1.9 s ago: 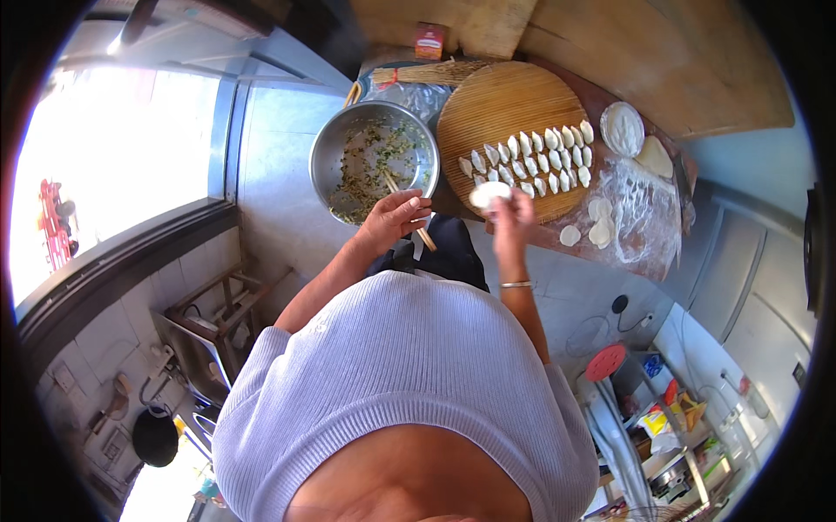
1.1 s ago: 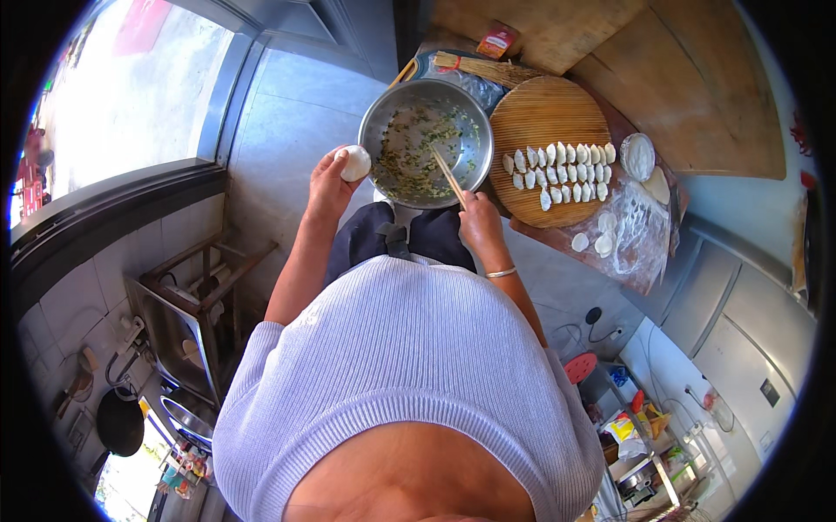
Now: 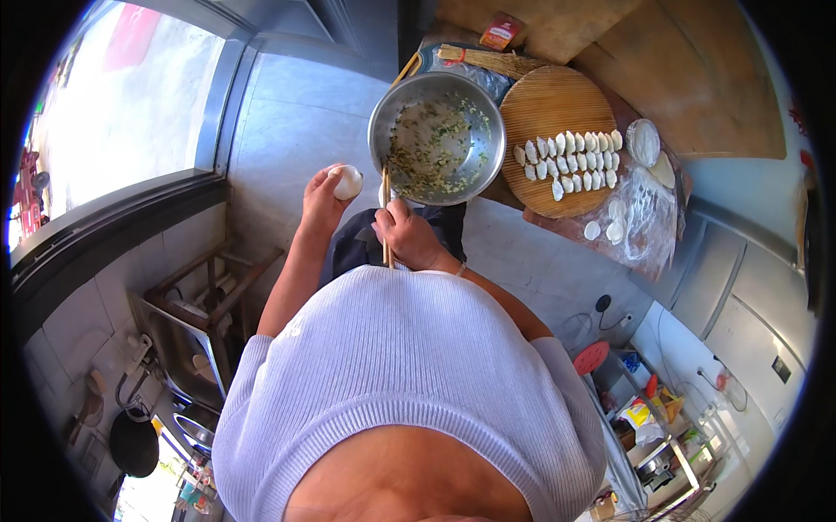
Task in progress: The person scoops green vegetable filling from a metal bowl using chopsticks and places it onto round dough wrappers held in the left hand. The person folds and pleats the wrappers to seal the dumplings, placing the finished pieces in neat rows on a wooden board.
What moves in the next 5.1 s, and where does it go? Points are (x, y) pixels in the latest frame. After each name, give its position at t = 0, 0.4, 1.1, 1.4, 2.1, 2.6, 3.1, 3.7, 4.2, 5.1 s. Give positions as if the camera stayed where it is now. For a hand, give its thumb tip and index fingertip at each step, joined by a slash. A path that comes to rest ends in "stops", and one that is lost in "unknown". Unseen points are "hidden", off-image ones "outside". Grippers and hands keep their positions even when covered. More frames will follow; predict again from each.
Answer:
pair of wooden chopsticks: (388, 215) (472, 186) (450, 176) (481, 179) (472, 192) (471, 194) (457, 182) (463, 185) (463, 172) (469, 175)
white dough dumpling wrapper: (346, 181) (358, 184) (363, 186) (368, 183) (370, 187) (371, 182) (368, 182) (367, 181) (367, 179) (373, 174)
left hand: (338, 168)/(344, 165) (349, 170)/(357, 168) (356, 170)/(363, 170) (361, 169)/(368, 168) (360, 173)/(370, 171) (368, 178)/(376, 168) (364, 181)/(371, 167) (363, 179)/(370, 167) (362, 178)/(370, 165) (368, 174)/(376, 160)
right hand: (375, 226)/(386, 223) (470, 187)/(472, 181) (449, 172)/(449, 172) (480, 174)/(479, 173) (484, 179)/(475, 184) (493, 185)/(482, 189) (457, 174)/(454, 175) (482, 172)/(475, 178) (472, 160)/(465, 166) (492, 165)/(482, 171)

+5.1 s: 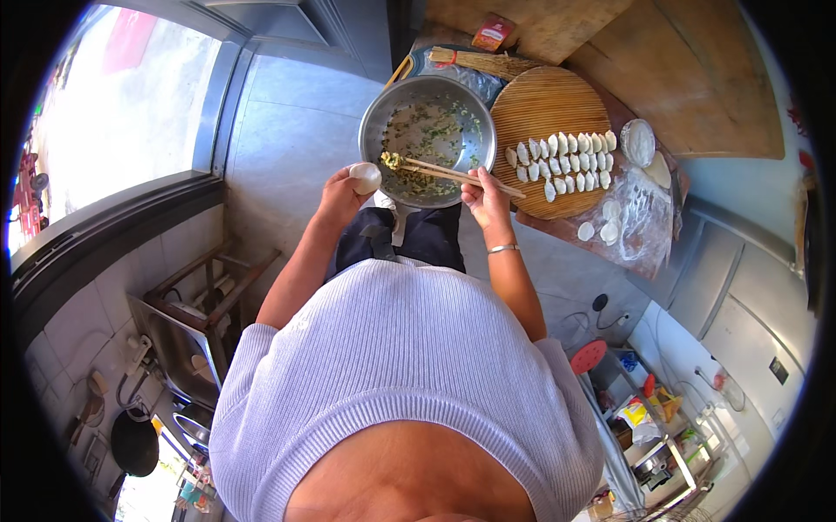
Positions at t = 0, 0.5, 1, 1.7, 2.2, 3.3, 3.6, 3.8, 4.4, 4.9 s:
pair of wooden chopsticks: (460, 177) (449, 216) (491, 192) (491, 199) (491, 202) (451, 186) (470, 186) (483, 186) (457, 205) (457, 205)
white dough dumpling wrapper: (364, 177) (401, 156) (405, 168) (409, 176) (401, 163) (408, 158) (406, 164) (405, 166) (420, 170) (449, 190)
left hand: (360, 178)/(368, 164) (397, 166)/(406, 143) (393, 180)/(411, 153) (394, 190)/(417, 160) (391, 180)/(405, 147) (403, 158)/(414, 141) (369, 142)/(410, 146) (366, 136)/(412, 148) (422, 185)/(426, 152) (452, 206)/(461, 174)
right hand: (483, 168)/(473, 173) (443, 228)/(451, 216) (541, 187)/(522, 191) (540, 191)/(521, 198) (535, 195)/(519, 200) (449, 192)/(458, 182) (491, 182)/(489, 186) (494, 187)/(493, 189) (470, 215)/(464, 204) (449, 200)/(458, 188)

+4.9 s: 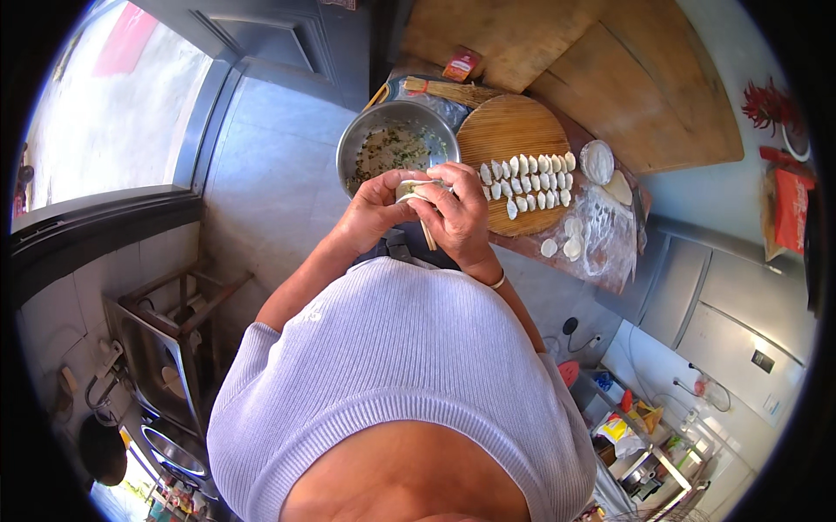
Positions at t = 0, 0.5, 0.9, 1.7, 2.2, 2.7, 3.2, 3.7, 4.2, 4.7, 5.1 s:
white dough dumpling wrapper: (415, 191) (424, 192) (426, 180) (429, 166) (432, 172) (432, 168) (432, 167) (438, 170) (441, 179) (441, 168) (447, 171)
left hand: (418, 205)/(426, 178) (430, 205)/(433, 179) (430, 196)/(430, 161) (421, 176)/(428, 157) (424, 180)/(428, 159) (422, 182)/(417, 168) (425, 185)/(419, 163) (433, 182)/(428, 166) (438, 185)/(435, 175) (436, 180)/(437, 152) (437, 177)/(439, 171)
right hand: (415, 199)/(423, 187) (425, 191)/(437, 173) (432, 183)/(439, 175) (452, 172)/(461, 152) (444, 185)/(444, 159) (445, 180)/(450, 166) (444, 179)/(450, 169) (446, 178)/(450, 165) (447, 181)/(450, 172) (447, 176)/(452, 158) (449, 180)/(456, 166)

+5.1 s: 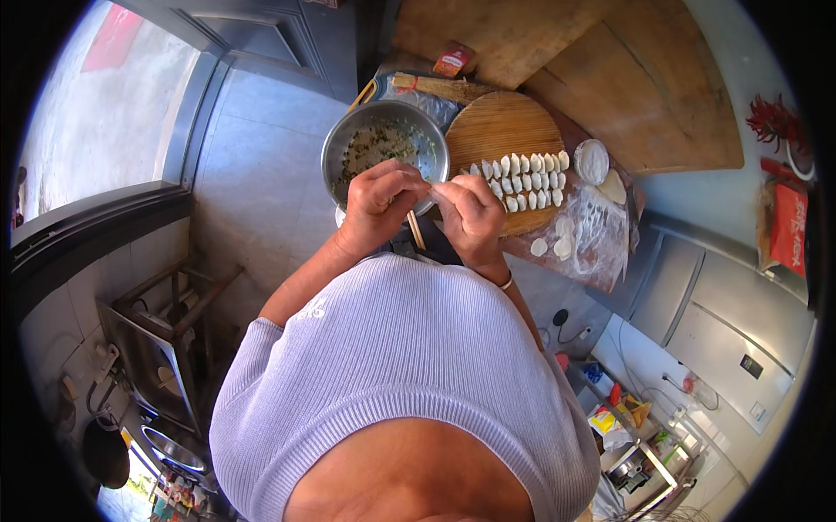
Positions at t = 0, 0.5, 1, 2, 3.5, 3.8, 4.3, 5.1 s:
pair of wooden chopsticks: (413, 223) (413, 223) (413, 223) (413, 223) (413, 223) (413, 223) (409, 199) (418, 223)
white dough dumpling wrapper: (430, 189) (446, 189) (466, 204) (490, 209) stops
white dough dumpling wrapper: (539, 247) (539, 247) (539, 247) (539, 247) (396, 197) (347, 191) (323, 190) (324, 190)
left hand: (420, 192)/(422, 187) (427, 196)/(432, 175) (455, 237)/(474, 205) (447, 221)/(456, 199) (387, 187)/(399, 186) (346, 180)/(348, 179) (331, 182)/(327, 178) (320, 181)/(326, 174)
right hand: (432, 196)/(440, 182) (458, 198)/(470, 172) (463, 207)/(463, 204) (503, 227)/(506, 230) (410, 202)/(408, 195) (435, 215)/(428, 194) (396, 198)/(403, 196) (414, 219)/(414, 215)

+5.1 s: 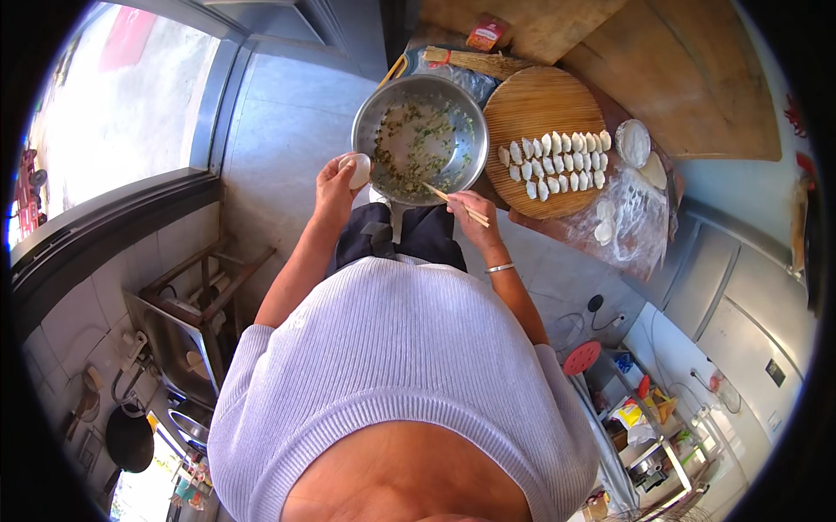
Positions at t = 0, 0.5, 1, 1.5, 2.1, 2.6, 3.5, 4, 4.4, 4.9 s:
pair of wooden chopsticks: (456, 204) (459, 203) (454, 208) (451, 212) (441, 233) (460, 221) (488, 208) (491, 206) (486, 205) (483, 204)
white dough dumpling wrapper: (355, 170) (350, 172) (368, 210) (382, 203) (380, 203) (391, 182) (399, 159) (397, 161) (407, 176) (408, 182)
left hand: (351, 160)/(357, 153) (344, 165)/(352, 156) (362, 199)/(372, 194) (377, 197)/(385, 196) (376, 195)/(381, 194) (382, 172)/(397, 167) (358, 138)/(400, 141) (352, 139)/(398, 144) (367, 142)/(412, 158) (369, 147)/(413, 165)
right hand: (452, 199)/(452, 195) (470, 194)/(458, 196) (471, 201)/(459, 202) (470, 209)/(458, 208) (450, 232)/(444, 228) (481, 225)/(472, 221) (531, 214)/(513, 212) (536, 211)/(517, 211) (536, 202)/(515, 206) (536, 195)/(515, 204)

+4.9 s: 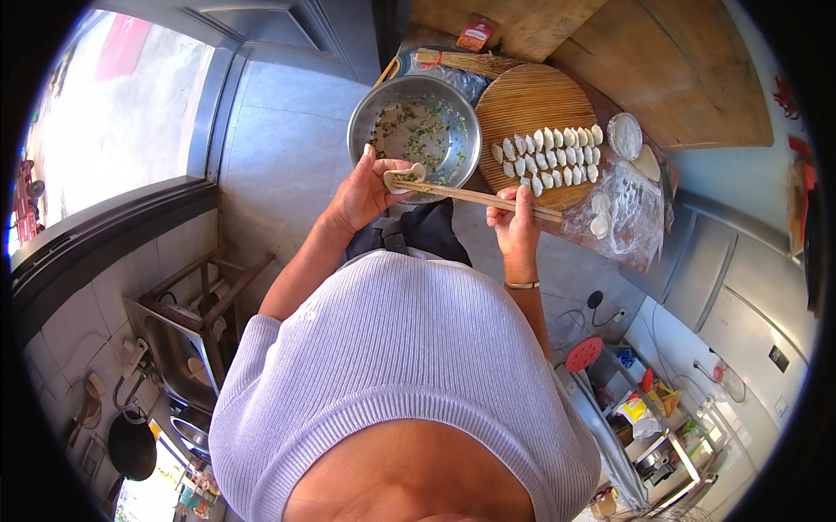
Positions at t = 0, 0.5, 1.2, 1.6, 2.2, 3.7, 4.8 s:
pair of wooden chopsticks: (478, 198) (438, 189) (431, 211) stops
white dough dumpling wrapper: (404, 179) (397, 168) (433, 167) (437, 176) (436, 179) (434, 169) (431, 153)
left hand: (365, 146)/(409, 163) (380, 150)/(402, 150) (388, 140)/(439, 145) (393, 148)/(444, 150) (407, 148)/(445, 153) (443, 180)/(442, 159) (422, 161)/(423, 141)
right hand: (529, 188)/(510, 197) (438, 202)/(438, 196) (421, 196)/(429, 181) (467, 161)/(469, 155) (440, 186)/(445, 181) (444, 170)/(452, 156) (446, 174)/(467, 140)

